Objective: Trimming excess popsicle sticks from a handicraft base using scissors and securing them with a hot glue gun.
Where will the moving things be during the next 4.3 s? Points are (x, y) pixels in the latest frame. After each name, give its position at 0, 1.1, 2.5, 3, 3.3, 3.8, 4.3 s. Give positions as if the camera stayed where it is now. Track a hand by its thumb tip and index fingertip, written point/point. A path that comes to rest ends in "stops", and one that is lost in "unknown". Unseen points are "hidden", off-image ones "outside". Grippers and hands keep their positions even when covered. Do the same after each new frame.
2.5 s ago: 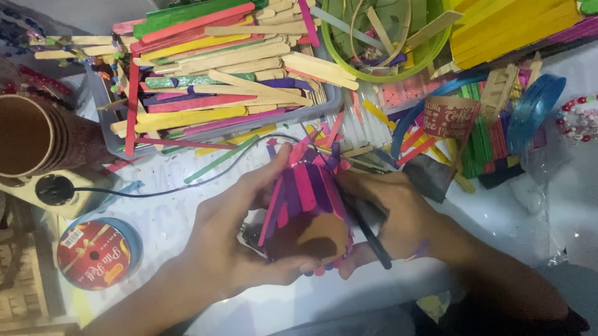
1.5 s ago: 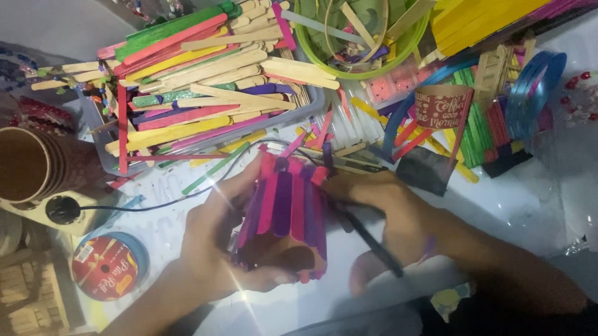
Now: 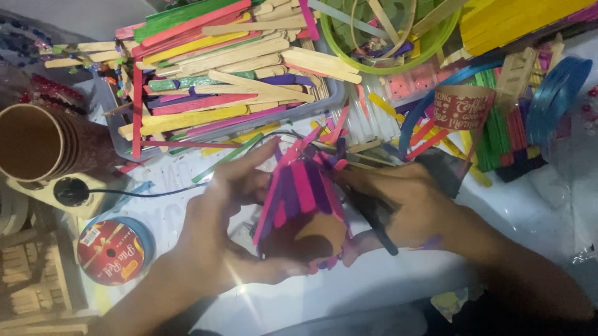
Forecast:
left hand: (305, 275)/(265, 141) (300, 278)/(275, 169) (301, 276)/(288, 167) (296, 262)/(281, 164) (302, 277)/(291, 179) (297, 291)/(288, 177) (297, 284)/(280, 178)
right hand: (349, 267)/(329, 170) (363, 285)/(331, 186) (338, 263)/(331, 194) (340, 266)/(335, 188) (345, 272)/(342, 211) (343, 250)/(342, 197) (347, 275)/(336, 197)

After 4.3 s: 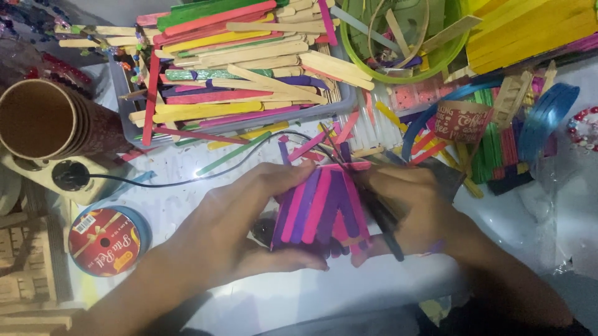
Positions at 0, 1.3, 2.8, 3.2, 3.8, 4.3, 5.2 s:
paper cup covered in pink and purple popsicle sticks: (322, 209) (317, 216) (327, 235) (330, 225) (301, 206) (316, 215) (312, 198)
black-handled scissors: (368, 198) (366, 207) (421, 200) (382, 163) (373, 204) (363, 215) (362, 195)
left hand: (312, 274)/(304, 169) (288, 209)/(303, 149) (304, 274)/(342, 220) (299, 248)/(348, 233) (273, 233)/(296, 156) (307, 242)/(308, 173) (301, 226)/(296, 145)
right hand: (355, 270)/(347, 195) (402, 264)/(310, 189) (355, 245)/(367, 209) (381, 165)/(386, 124) (362, 281)/(343, 194) (355, 292)/(335, 200) (341, 250)/(339, 181)

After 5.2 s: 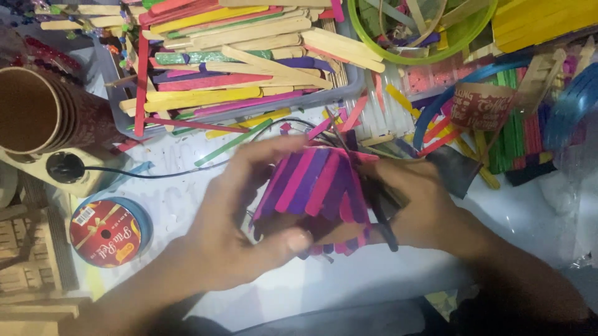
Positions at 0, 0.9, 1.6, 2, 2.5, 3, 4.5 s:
paper cup covered in pink and purple popsicle sticks: (312, 199) (304, 201) (319, 206) (313, 215) (307, 218) (309, 208) (273, 168)
black-handled scissors: (369, 189) (370, 197) (373, 198) (370, 201) (365, 197) (373, 191) (374, 177)
left hand: (299, 232)/(295, 138) (266, 205)/(292, 147) (296, 232)/(298, 159) (294, 238)/(302, 168) (288, 240)/(295, 169) (289, 264)/(292, 164) (199, 123)/(284, 113)
right hand: (345, 248)/(344, 174) (373, 284)/(334, 177) (361, 279)/(335, 167) (355, 281)/(339, 184) (354, 277)/(336, 179) (346, 247)/(350, 181) (365, 241)/(359, 121)

